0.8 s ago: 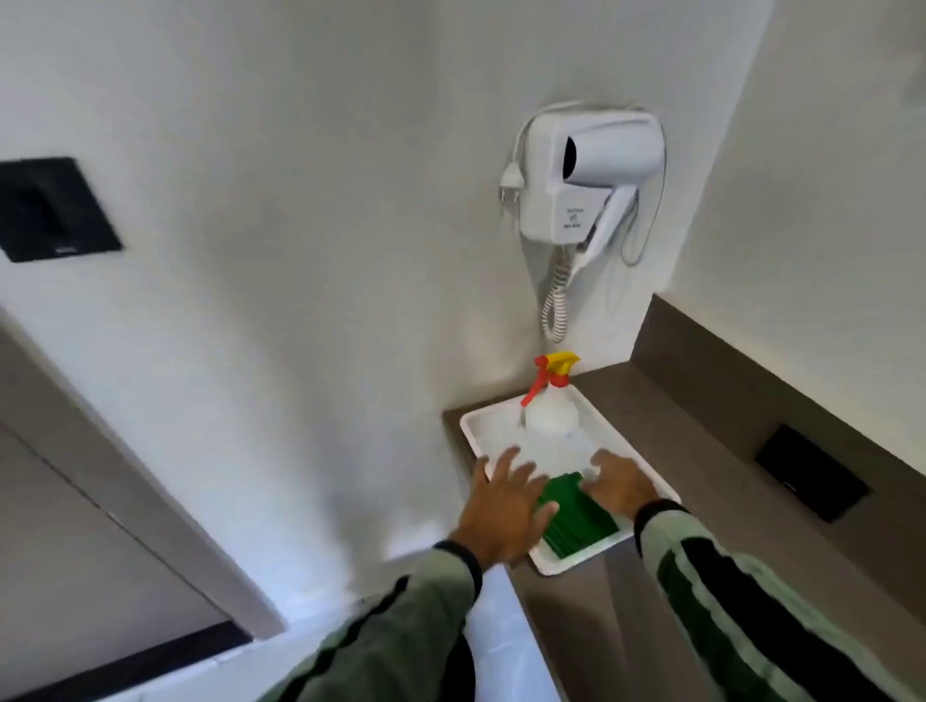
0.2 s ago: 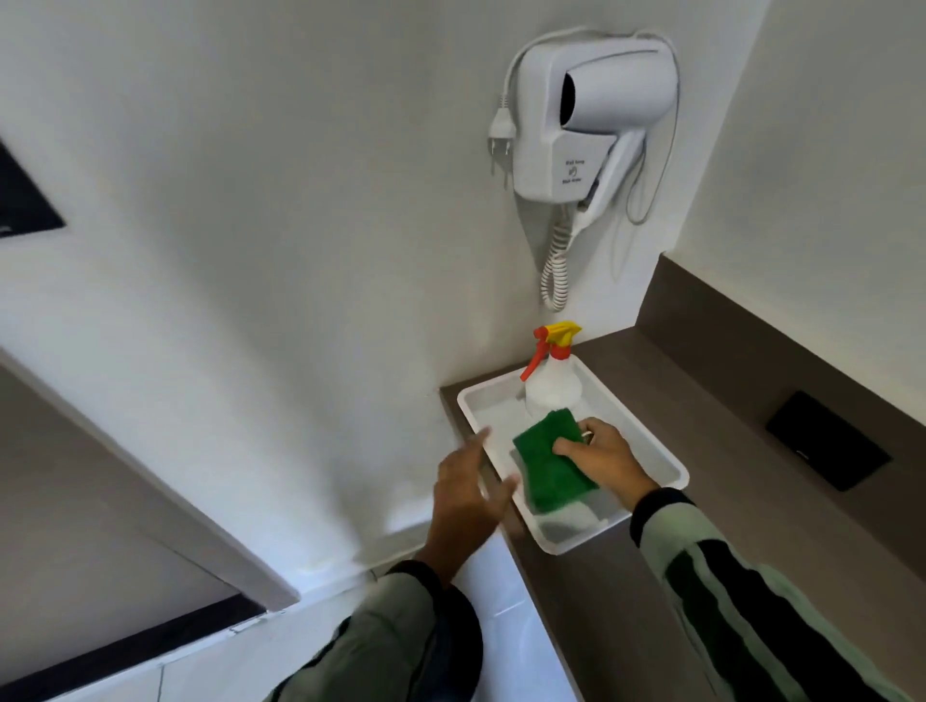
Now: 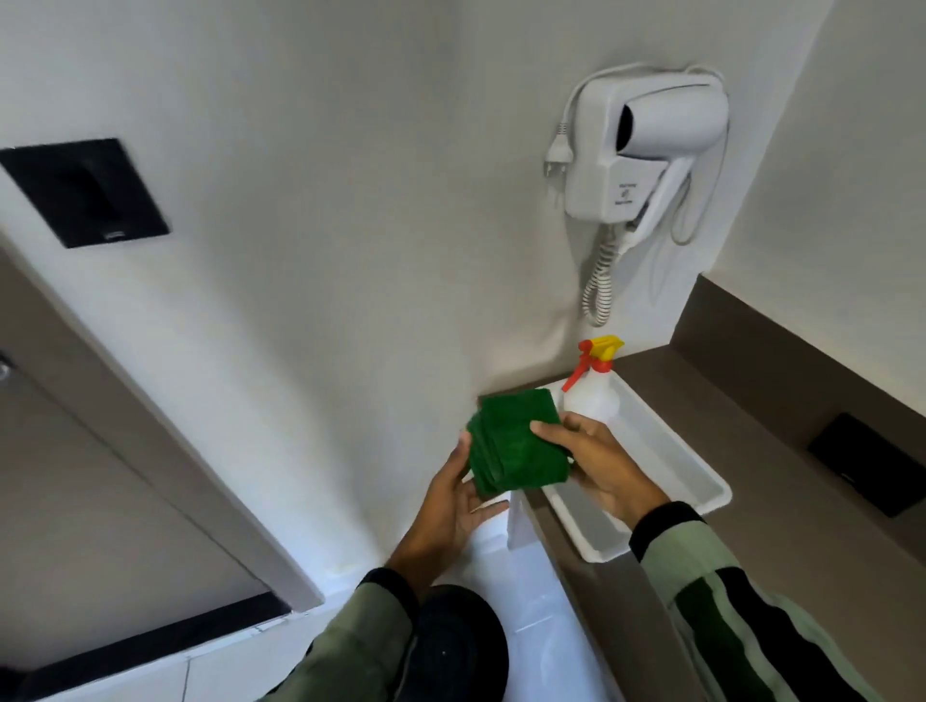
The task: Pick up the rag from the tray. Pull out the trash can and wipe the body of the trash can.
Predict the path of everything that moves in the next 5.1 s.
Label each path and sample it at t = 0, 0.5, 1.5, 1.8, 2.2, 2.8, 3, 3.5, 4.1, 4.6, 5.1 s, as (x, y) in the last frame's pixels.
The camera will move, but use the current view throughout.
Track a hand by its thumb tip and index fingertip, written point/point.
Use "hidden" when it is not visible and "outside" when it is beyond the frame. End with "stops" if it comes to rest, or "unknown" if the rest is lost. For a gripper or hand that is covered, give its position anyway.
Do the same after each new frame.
green rag: (517, 440) (459, 646) outside (478, 667) (417, 675) (459, 660) (422, 680) (446, 651) (400, 633) (454, 649) (446, 657)
dark pedal trash can with black lid: (453, 648) (453, 648) (417, 634) (400, 629) (391, 625) (387, 622) (389, 620) (387, 620) (386, 630) (394, 636) (395, 644)
left hand: (472, 437)/(498, 441) (436, 606)/(448, 640) (467, 693)/(456, 615) (391, 661)/(365, 599) (384, 650)/(363, 593) (377, 641)/(366, 591) (379, 635)/(367, 588) (376, 636)/(365, 586) (377, 682)/(366, 604) (396, 642)/(360, 605) (397, 669)/(370, 614)
right hand: (532, 430)/(527, 426) (486, 595)/(449, 617) outside (470, 681)/(489, 662) (411, 686)/(424, 662) (449, 673)/(461, 654) (413, 682)/(427, 676) (433, 674)/(453, 645) (408, 657)/(402, 622) (451, 672)/(461, 645) (446, 681)/(453, 648)

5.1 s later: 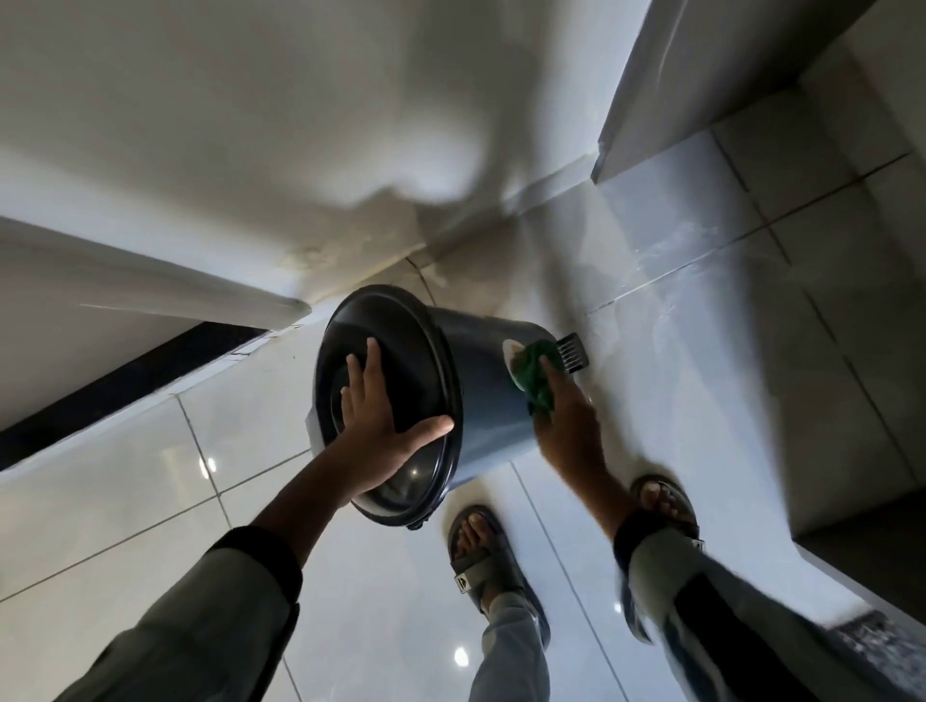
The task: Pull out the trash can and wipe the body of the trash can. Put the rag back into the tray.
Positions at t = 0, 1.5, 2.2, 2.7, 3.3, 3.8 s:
green rag: (532, 372) (548, 412) (553, 434) (571, 484) (790, 598) hidden
dark pedal trash can with black lid: (434, 400) (440, 495) (444, 506) (452, 510) (566, 567) (566, 567)
left hand: (449, 422)/(371, 337) (421, 534)/(366, 439) (435, 573)/(379, 470) (514, 583)/(451, 480) (678, 560)/(712, 571) unknown
right hand: (539, 407)/(544, 357) (566, 437)/(552, 397) (563, 460)/(560, 416) (575, 515)/(571, 473) (792, 640)/(818, 564) unknown

